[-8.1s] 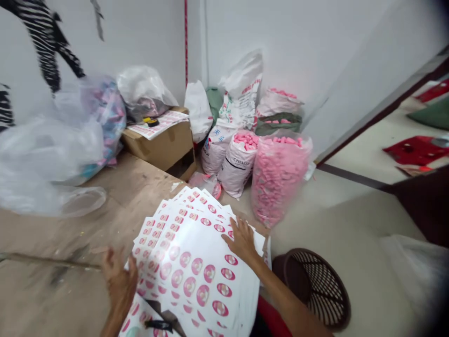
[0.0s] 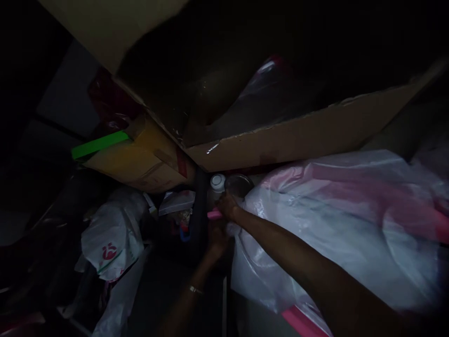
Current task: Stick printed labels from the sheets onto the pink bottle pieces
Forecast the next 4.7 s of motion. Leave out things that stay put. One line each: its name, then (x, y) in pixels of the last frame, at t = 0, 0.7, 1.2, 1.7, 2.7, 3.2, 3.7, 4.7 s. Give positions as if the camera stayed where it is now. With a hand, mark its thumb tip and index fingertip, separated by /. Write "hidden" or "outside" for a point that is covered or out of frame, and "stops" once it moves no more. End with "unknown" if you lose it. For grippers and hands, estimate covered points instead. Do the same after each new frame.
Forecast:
pink plastic bottle piece: (215, 214) (218, 185) (228, 174) (285, 189) hidden hidden hidden hidden
pink plastic bottle piece: hidden hidden (220, 204) (246, 215) hidden hidden hidden hidden
right hand: (217, 212)/(218, 207) (221, 192)/(223, 182) (226, 184)/(228, 179) (280, 201)/(284, 199) unknown

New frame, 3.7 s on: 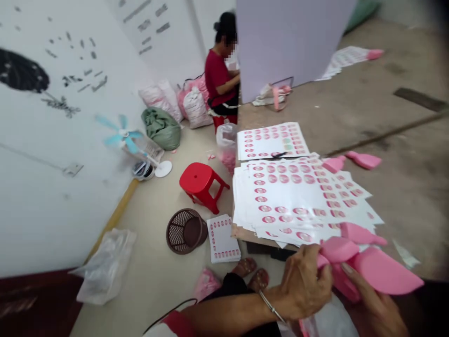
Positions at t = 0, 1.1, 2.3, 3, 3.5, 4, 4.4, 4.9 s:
pink plastic bottle piece: hidden hidden (297, 196) (302, 194) (264, 140) (257, 135) (279, 135) (282, 140)
pink plastic bottle piece: (338, 250) hidden (301, 178) stops
black tweezers: (279, 154) (279, 154) (279, 154) (279, 154) (280, 155) (291, 152) (294, 150) (295, 153)
left hand: (330, 270)/(330, 252) (256, 178)/(255, 174) (261, 145)/(264, 148) (286, 154)/(287, 159) (270, 134)/(271, 138) (255, 131)/(256, 134) (280, 128)/(279, 132) (283, 132)/(285, 137)

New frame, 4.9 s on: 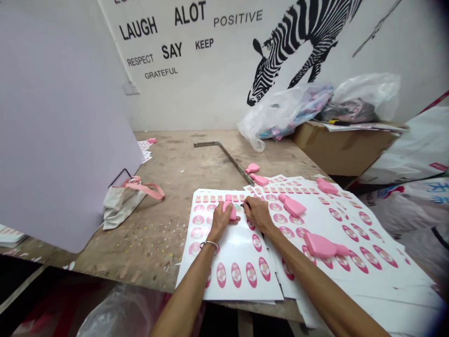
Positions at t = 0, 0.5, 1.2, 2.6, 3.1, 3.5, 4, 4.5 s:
pink plastic bottle piece: (229, 210) (230, 209) (234, 213) (205, 248) hidden hidden hidden hidden
pink plastic bottle piece: (293, 206) (293, 206) (293, 206) (293, 206) (292, 204) (214, 238) (216, 209) (218, 209)
black tweezers: (246, 205) (245, 204) (255, 210) (245, 212) (299, 203) (231, 242) (234, 202) (237, 202)
left hand: (234, 201)/(232, 204) (234, 201)/(232, 204) (221, 200)/(239, 208) (208, 244)/(212, 243) (153, 313)/(145, 315) (217, 232)/(216, 231) (219, 199)/(218, 205) (219, 201)/(220, 206)
right hand: (245, 204)/(245, 205) (240, 206)/(243, 205) (245, 209)/(241, 207) (237, 218)/(243, 205) (282, 207)/(297, 206) (222, 244)/(223, 234) (232, 202)/(233, 203) (230, 204)/(232, 204)

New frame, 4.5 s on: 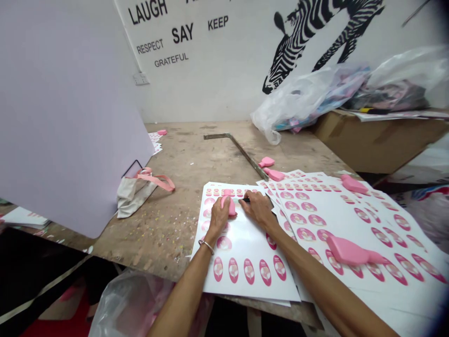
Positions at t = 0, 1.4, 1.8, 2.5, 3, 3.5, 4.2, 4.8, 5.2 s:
pink plastic bottle piece: (228, 205) (244, 215) (240, 253) hidden hidden hidden hidden hidden hidden
black tweezers: (247, 198) (257, 200) (252, 213) (312, 270) (279, 266) (285, 261) (270, 263) (268, 279) (293, 263)
white sheet of printed labels: (242, 235) (242, 235) (242, 235) (242, 235) (242, 235) (242, 235) (242, 235) (242, 235) (233, 239)
left hand: (229, 196)/(230, 202) (242, 204)/(241, 206) (231, 232)/(235, 232) unknown
right hand: (240, 200)/(243, 200) (239, 208)/(249, 197) (237, 223)/(246, 204) (295, 261)/(289, 258) (272, 269)/(284, 261) (275, 263)/(282, 255) (284, 268)/(278, 268) (288, 281)/(278, 269) (274, 250)/(276, 256)

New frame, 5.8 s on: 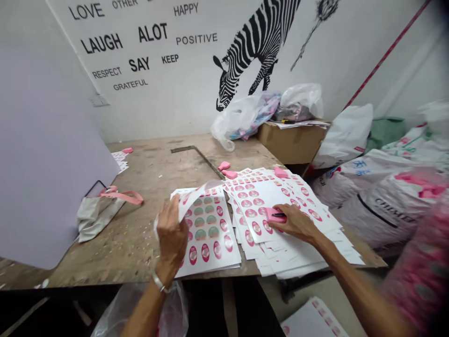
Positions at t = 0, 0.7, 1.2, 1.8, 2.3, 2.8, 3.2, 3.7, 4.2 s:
pink plastic bottle piece: (275, 215) (292, 200) (198, 250) (194, 231) (198, 228) (196, 229) stops
black tweezers: (279, 215) (304, 201) (229, 229) (222, 226) (224, 228) (225, 224) (221, 232) (215, 224) (212, 226)
white sheet of printed labels: (185, 204) (281, 214) (277, 207) stops
left hand: (181, 214)/(181, 196) (291, 241)/(281, 224) (205, 250)/(208, 246) (205, 230)/(199, 231) (206, 224)/(203, 225) (200, 224)/(201, 226) (198, 223)/(199, 226) (184, 223)/(201, 221) (182, 224)/(200, 221)
right hand: (271, 220)/(274, 209) (289, 213)/(290, 193) (228, 234)/(225, 235) (221, 225)/(222, 225) (221, 227)/(222, 228) (221, 224)/(223, 225) (216, 230)/(220, 229) (206, 224)/(205, 221) (202, 225)/(202, 222)

